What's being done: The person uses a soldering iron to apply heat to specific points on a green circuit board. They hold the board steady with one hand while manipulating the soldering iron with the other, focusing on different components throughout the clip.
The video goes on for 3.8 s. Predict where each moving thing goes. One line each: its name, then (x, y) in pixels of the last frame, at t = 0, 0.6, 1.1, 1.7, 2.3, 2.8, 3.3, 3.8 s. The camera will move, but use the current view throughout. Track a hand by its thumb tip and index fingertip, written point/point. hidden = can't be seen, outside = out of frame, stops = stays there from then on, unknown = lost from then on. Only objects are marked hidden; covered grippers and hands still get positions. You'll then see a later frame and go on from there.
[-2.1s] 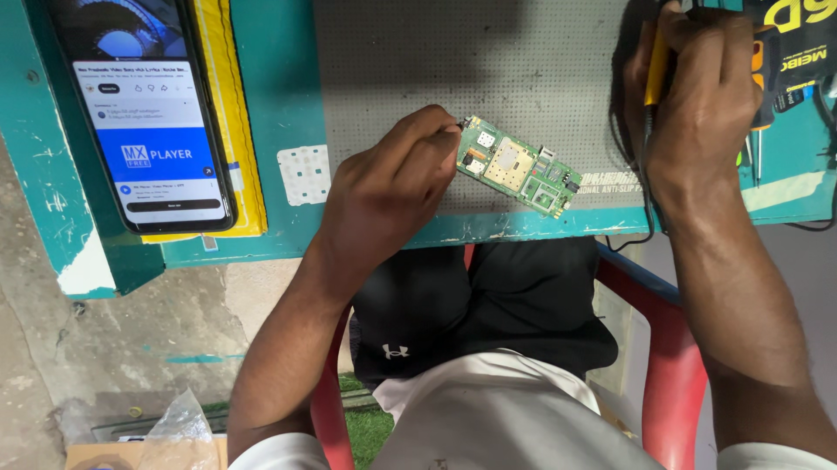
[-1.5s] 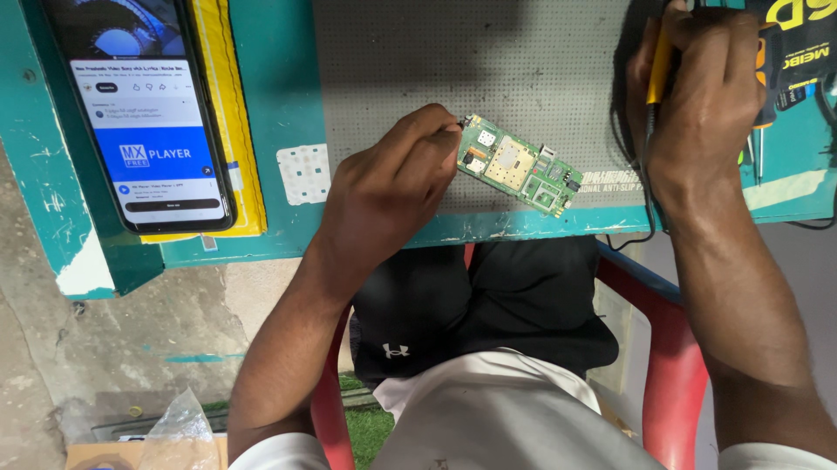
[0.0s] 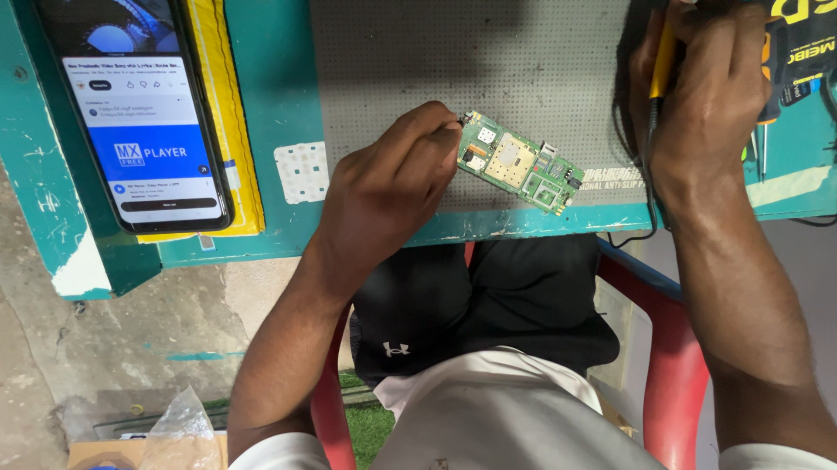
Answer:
green circuit board: (519, 163) (519, 162) (519, 163) (521, 164) (501, 153) (466, 143) (458, 148) (457, 149)
yellow-handled soldering iron: (667, 29) (666, 27) (666, 28) (687, 53) (669, 183) (595, 207) (591, 203) (602, 206)
left hand: (454, 144)/(451, 133) (454, 144)/(451, 133) (453, 146)/(452, 134) (454, 151)/(453, 134) (437, 149)/(443, 130) (427, 145)/(423, 122) (433, 149)/(427, 129) (431, 152)/(429, 126)
right hand: (667, 39)/(681, 32) (667, 39)/(680, 32) (669, 42)/(681, 35) (678, 70)/(705, 74) (686, 207)/(696, 181) (595, 219)/(618, 199) (589, 211)/(619, 201) (603, 213)/(631, 208)

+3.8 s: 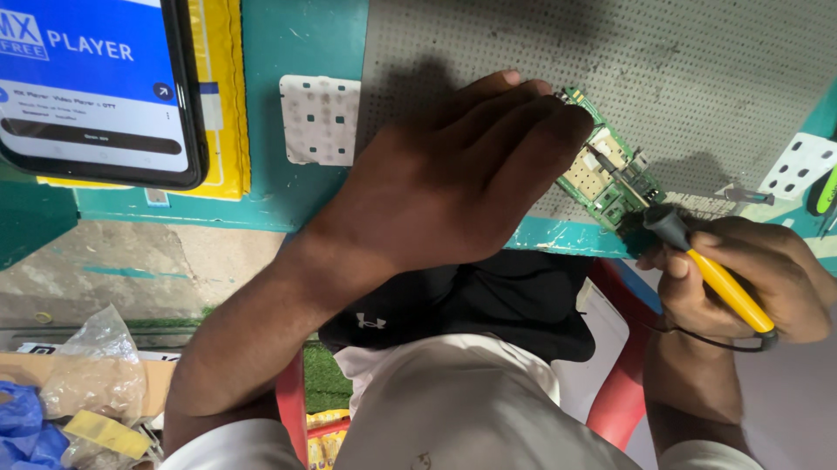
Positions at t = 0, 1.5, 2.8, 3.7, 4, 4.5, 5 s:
yellow-handled soldering iron: (672, 231) (663, 239) stops
right hand: (675, 243)/(704, 241) (653, 256)/(697, 247) (653, 262)/(692, 249) (663, 251)/(702, 248) (665, 251)/(705, 248) (663, 255)/(699, 247) (655, 251)/(695, 247)

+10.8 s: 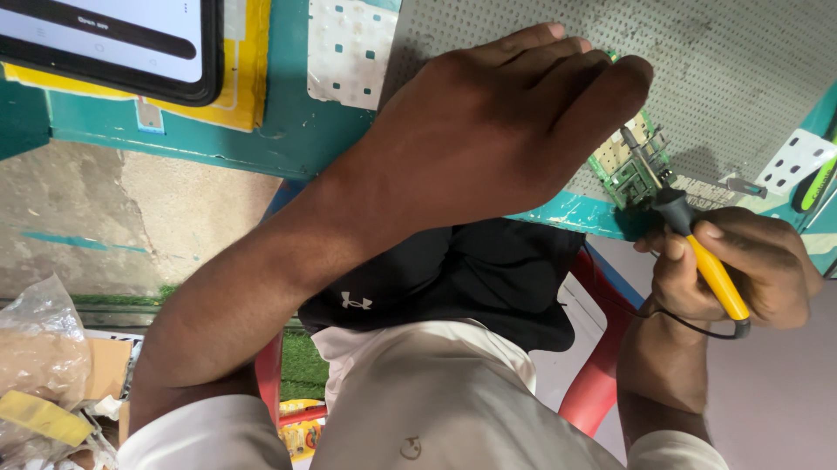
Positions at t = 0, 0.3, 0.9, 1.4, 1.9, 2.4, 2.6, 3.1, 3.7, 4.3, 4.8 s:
green circuit board: (625, 134) (621, 134) (644, 138) (670, 132) (699, 123) (659, 123) stops
yellow-handled soldering iron: (679, 217) (730, 215) (745, 234) outside (789, 158) (732, 210) (710, 211) (783, 193) (712, 231) (740, 241) (710, 236)
tiny black electronic component: hidden hidden hidden hidden hidden hidden hidden (686, 197) (671, 278) (678, 301) (661, 287)
left hand: (588, 105)/(605, 81) (593, 113)/(611, 85) (631, 129)/(633, 110) (633, 156)/(665, 135) (624, 143)/(658, 128) (585, 137)/(634, 117) (586, 132)/(634, 111) (642, 203)/(662, 188) (674, 306)/(685, 281) (674, 326)/(699, 316) (660, 307)/(660, 294)
right hand: (675, 228)/(713, 227) (720, 249)/(759, 235) (750, 271)/(767, 241) outside (780, 188)/(795, 181) (736, 241)/(750, 214) (717, 238)/(729, 214) (761, 243)/(720, 232) (662, 269)/(673, 253) (681, 303)/(692, 282) (665, 285)/(663, 267)

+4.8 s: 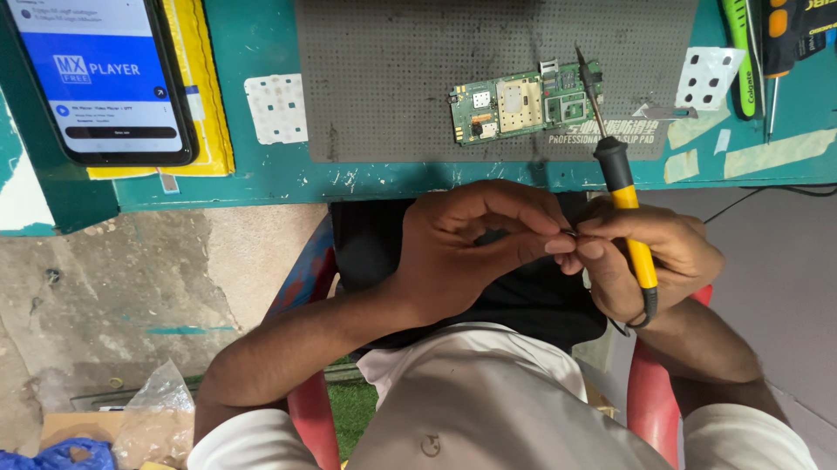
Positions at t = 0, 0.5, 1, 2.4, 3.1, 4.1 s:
yellow-handled soldering iron: (619, 178) (628, 159) (655, 159) (831, 102) (669, 149) (599, 178)
left hand: (548, 247)/(545, 236) (556, 243)/(552, 233) (502, 176)/(497, 158) (457, 101)/(454, 80) (478, 134)/(486, 112) (459, 133)/(473, 100)
right hand: (592, 234)/(592, 219) (602, 234)/(608, 216) (594, 209)/(615, 197) (666, 147)/(735, 139) (723, 243)/(673, 164) (611, 191)/(615, 171)

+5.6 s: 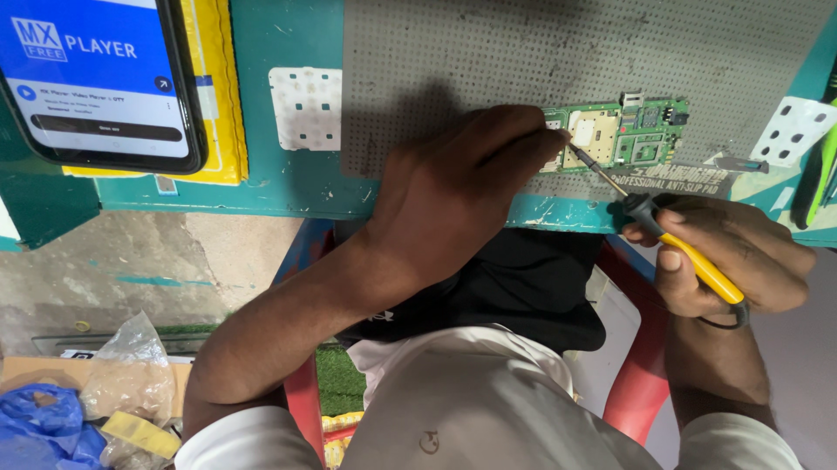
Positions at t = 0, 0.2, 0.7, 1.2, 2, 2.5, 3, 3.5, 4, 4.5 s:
yellow-handled soldering iron: (649, 219) (648, 219) (648, 221) (648, 219) (647, 220) (697, 239) (667, 243) (642, 232) stops
right hand: (662, 247)/(665, 214) (662, 249)/(662, 214) (663, 249)/(665, 216) (662, 246)/(665, 213) (659, 248)/(662, 214) (700, 256)/(721, 235) (661, 261)/(694, 242) (635, 243)/(666, 233) stops

